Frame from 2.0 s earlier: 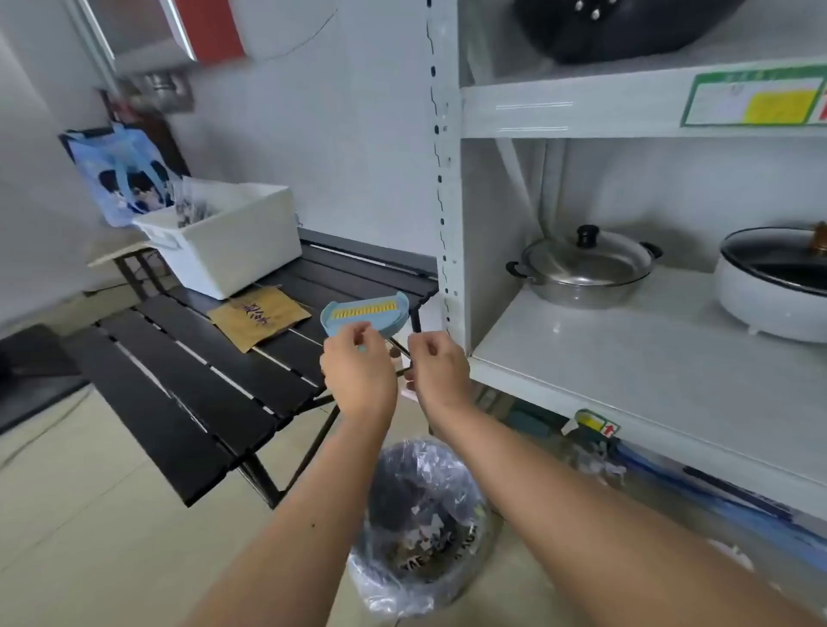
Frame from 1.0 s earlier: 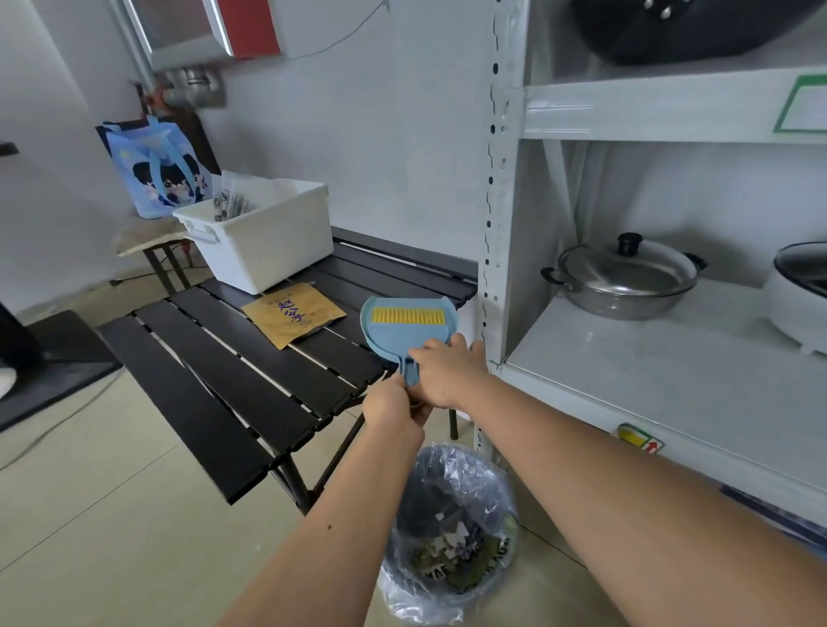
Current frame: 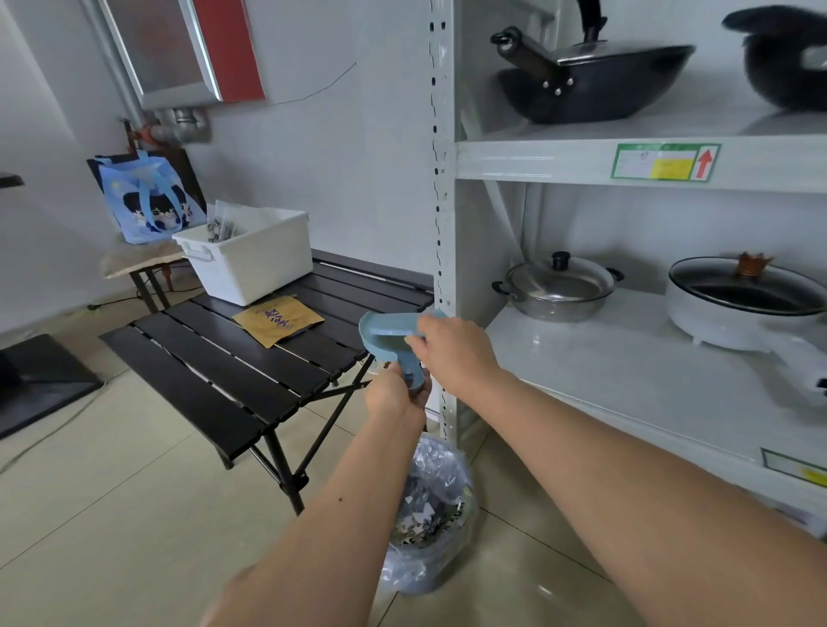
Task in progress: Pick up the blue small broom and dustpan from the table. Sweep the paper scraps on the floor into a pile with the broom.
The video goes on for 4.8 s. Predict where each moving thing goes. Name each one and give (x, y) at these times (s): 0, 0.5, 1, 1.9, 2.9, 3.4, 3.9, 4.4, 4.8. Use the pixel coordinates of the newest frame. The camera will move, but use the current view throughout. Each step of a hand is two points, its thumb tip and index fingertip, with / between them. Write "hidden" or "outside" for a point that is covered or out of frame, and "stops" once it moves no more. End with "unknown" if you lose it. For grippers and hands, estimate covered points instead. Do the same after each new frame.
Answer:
small blue dustpan: (393, 339) (374, 323) (375, 318) (399, 329) hidden hidden hidden hidden hidden
small blue broom with yellow bristles: (403, 324) (432, 312) (462, 337) (572, 442) (579, 468) (571, 461) (571, 460) (562, 446) (563, 450)
left hand: (407, 364)/(414, 359) (382, 357)/(385, 349) (359, 333)/(373, 345) (545, 439)/(581, 445) (539, 457)/(529, 444) (560, 391)/(556, 374) (560, 399)/(551, 383) (550, 395)/(551, 383) (551, 394)/(553, 383)
right hand: (414, 327)/(423, 329) (463, 325)/(472, 351) (488, 346)/(495, 369) (590, 456)/(599, 445) (590, 477)/(590, 478) (580, 472)/(580, 480) (580, 471)/(580, 475) (567, 453)/(567, 461) (561, 459)/(564, 467)

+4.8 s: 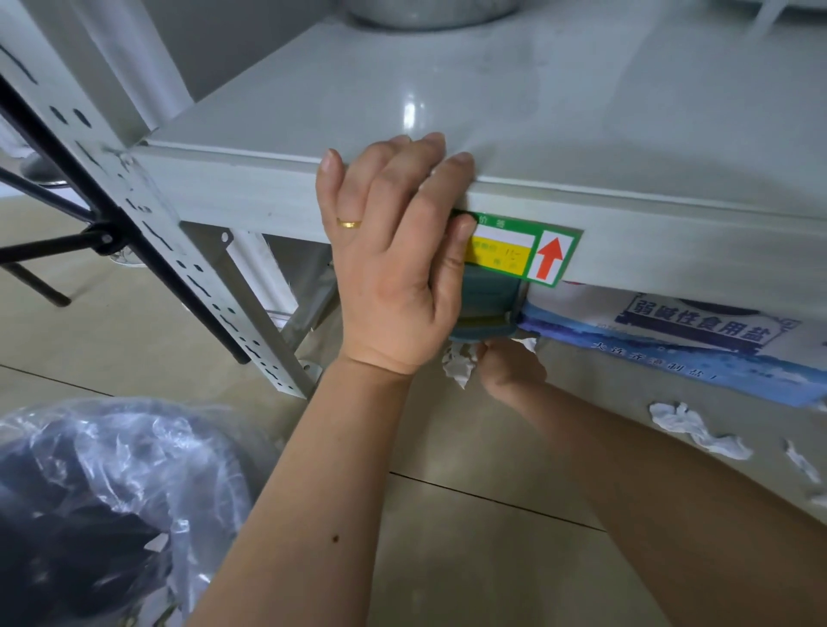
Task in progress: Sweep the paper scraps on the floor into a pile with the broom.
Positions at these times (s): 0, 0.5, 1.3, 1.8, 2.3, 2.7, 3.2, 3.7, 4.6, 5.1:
small blue broom with yellow bristles: (483, 327) (485, 332) (468, 368) (510, 401) (462, 371) (573, 422) (630, 457) (641, 464) (725, 439) outside
bunch of white paper scraps: (704, 434) (704, 434) (463, 406) (518, 425) (512, 420) (568, 453) (580, 476) (573, 478) (598, 499) (608, 517)
left hand: (453, 194)/(454, 159) (453, 194)/(452, 159) (456, 192)/(454, 161) (455, 193)/(453, 161) (458, 196)/(456, 161) (450, 200)/(447, 168) (477, 231)/(389, 125) (665, 271)/(745, 171) outside outside
right hand: (482, 343)/(487, 352) (496, 334)/(499, 354) (490, 374)/(486, 381) (544, 395)/(530, 395) (486, 368)/(482, 373) (625, 432)/(604, 435) (675, 464)/(647, 461) (681, 471)/(655, 465) (768, 451)/(747, 459) outside

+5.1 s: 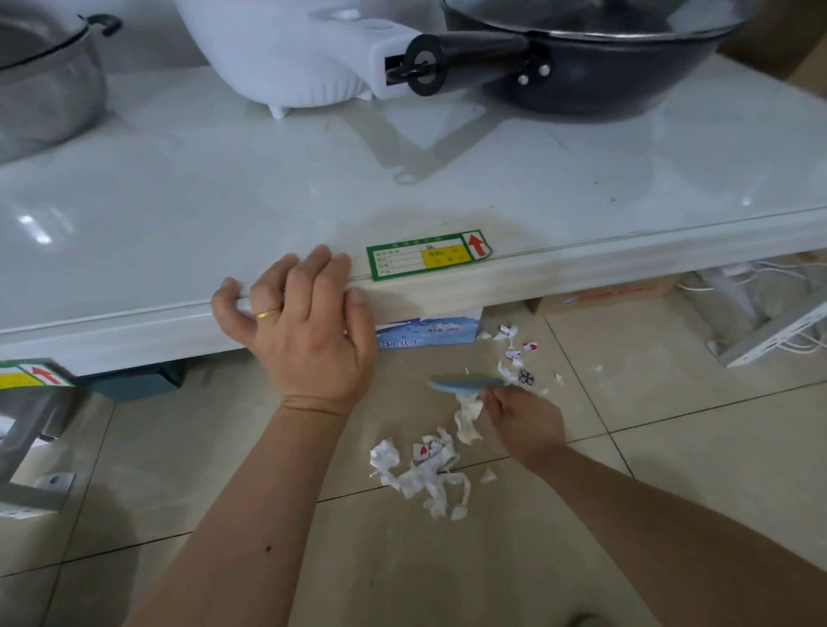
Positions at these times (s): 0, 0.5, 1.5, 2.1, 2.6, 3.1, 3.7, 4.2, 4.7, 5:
small blue broom with yellow bristles: (465, 384) (522, 321) (523, 343) (459, 399) (436, 377) (409, 409) (372, 487) (428, 542) (378, 432) (392, 367)
bunch of white paper scraps: (426, 465) (425, 468) (435, 454) (427, 464) (427, 471) (416, 486) (422, 505) (420, 457) (411, 458) (408, 450)
right hand: (489, 384)/(489, 392) (527, 327)/(524, 336) (528, 348)/(530, 354) (466, 401)/(473, 411) (451, 376)/(454, 384) (417, 413)/(421, 410) (390, 434)/(415, 450) (420, 463)/(428, 477) (415, 369)/(421, 391) (397, 384)/(399, 383)

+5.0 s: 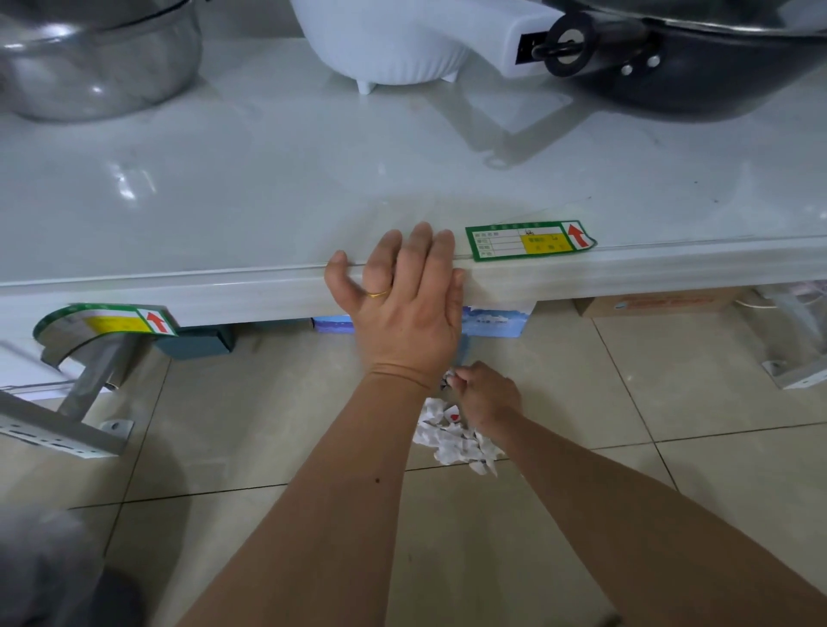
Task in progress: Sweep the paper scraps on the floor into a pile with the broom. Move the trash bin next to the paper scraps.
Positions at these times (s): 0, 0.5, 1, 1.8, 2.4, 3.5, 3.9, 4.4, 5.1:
small blue broom with yellow bristles: (461, 350) (470, 390) (490, 388) (577, 420) stops
trash bin with plastic liner: (49, 569) (49, 569) (49, 569) (49, 569) (49, 569) (49, 569) (105, 552) (116, 543) (250, 460)
bunch of white paper scraps: (452, 436) (456, 445) (461, 439) (477, 430) stops
left hand: (440, 256)/(431, 232) (441, 254)/(432, 231) (438, 254)/(431, 230) (439, 255)/(430, 232) (436, 254)/(429, 230) outside outside outside (110, 560)/(34, 544)
right hand: (452, 369)/(450, 369) (494, 426)/(491, 449) (518, 397)/(514, 411) (571, 458)/(575, 444) (546, 470)/(576, 443) (59, 494)/(63, 417) outside outside/(18, 522) (310, 477)/(310, 405)

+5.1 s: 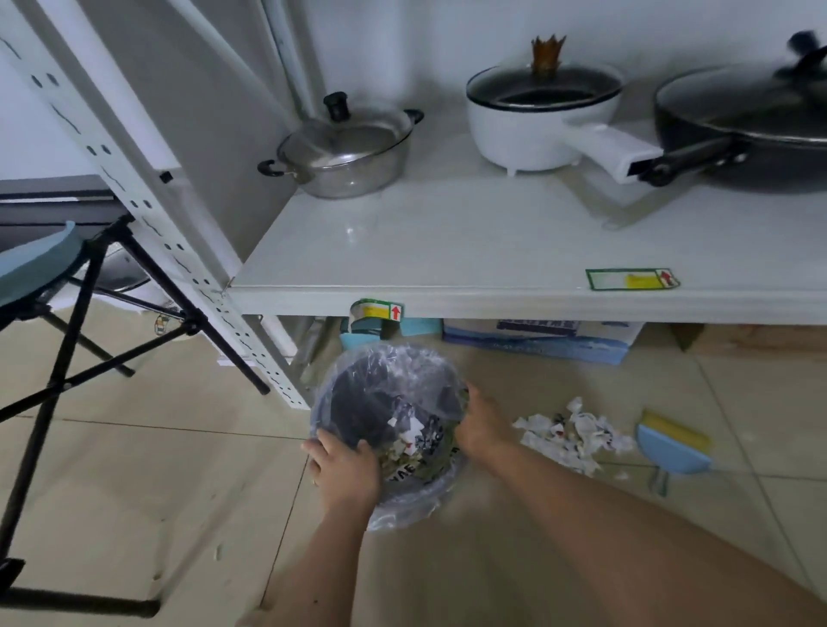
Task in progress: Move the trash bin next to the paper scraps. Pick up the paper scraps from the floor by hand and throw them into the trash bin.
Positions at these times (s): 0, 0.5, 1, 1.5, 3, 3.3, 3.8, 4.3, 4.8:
trash bin with plastic liner: (390, 430) (428, 399) stops
bunch of white paper scraps: (574, 437) (574, 437) (574, 437) (566, 437) (580, 377) (524, 358) (447, 382) (442, 414) (442, 414)
left hand: (357, 442)/(317, 427) (442, 389)/(404, 365) (589, 435)/(588, 404) (586, 467)/(547, 416) (576, 389)/(579, 391) (515, 375)/(524, 375) (449, 394)/(457, 382) (523, 385)/(532, 376) (605, 435)/(600, 407)
right hand: (464, 421)/(462, 379) (529, 378)/(541, 361) (604, 416)/(608, 399) (602, 459)/(612, 424) (590, 383)/(581, 380) (538, 369)/(527, 370) (459, 381)/(456, 384) (533, 378)/(520, 377) (611, 442)/(607, 433)

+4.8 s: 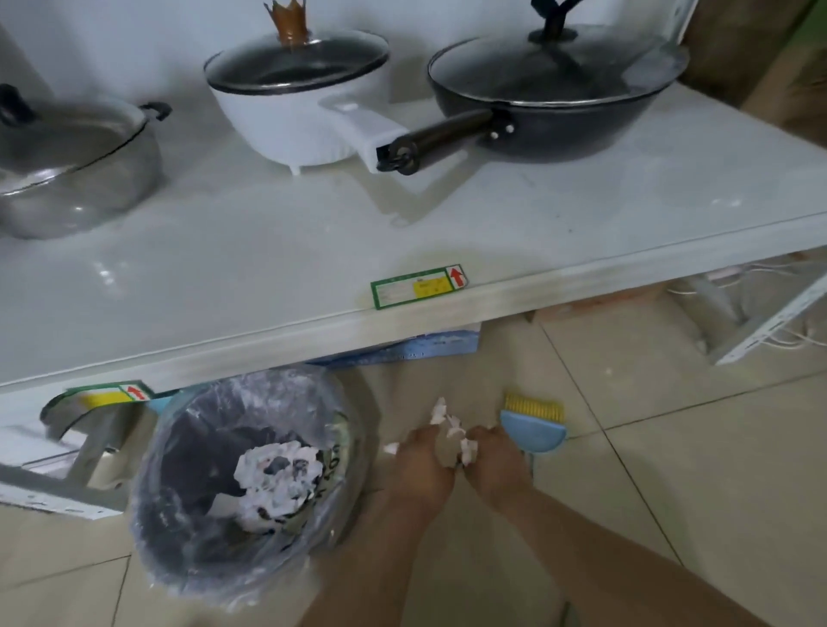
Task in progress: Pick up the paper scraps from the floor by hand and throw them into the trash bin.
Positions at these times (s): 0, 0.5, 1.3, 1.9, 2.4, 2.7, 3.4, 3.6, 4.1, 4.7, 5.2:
small bunch of white paper scraps: (461, 440) (461, 440) (451, 430) (446, 448) (438, 413) (365, 418) (212, 486) hidden hidden hidden hidden
few white paper scraps: (439, 411) (439, 411) (439, 411) (439, 411) (439, 411) (439, 411) (439, 411) (439, 411) (439, 411) (433, 429) (449, 469)
left hand: (454, 453)/(448, 418) (425, 470)/(409, 428) (446, 438)/(435, 401) (443, 461)/(454, 464) (433, 418)/(443, 417) (360, 428)/(376, 424) (238, 481)/(224, 426) (283, 445)/(288, 407) (434, 435)/(444, 413) (438, 437)/(433, 419) (452, 475)/(424, 435)
right hand: (463, 456)/(462, 443) (490, 470)/(494, 450) (479, 433)/(480, 418) (452, 455)/(446, 463) (445, 414)/(438, 421) (375, 413)/(374, 425) (262, 464)/(239, 490) (305, 430)/(295, 401) (450, 431)/(438, 423) (435, 422)/(428, 400) (443, 480)/(442, 435)

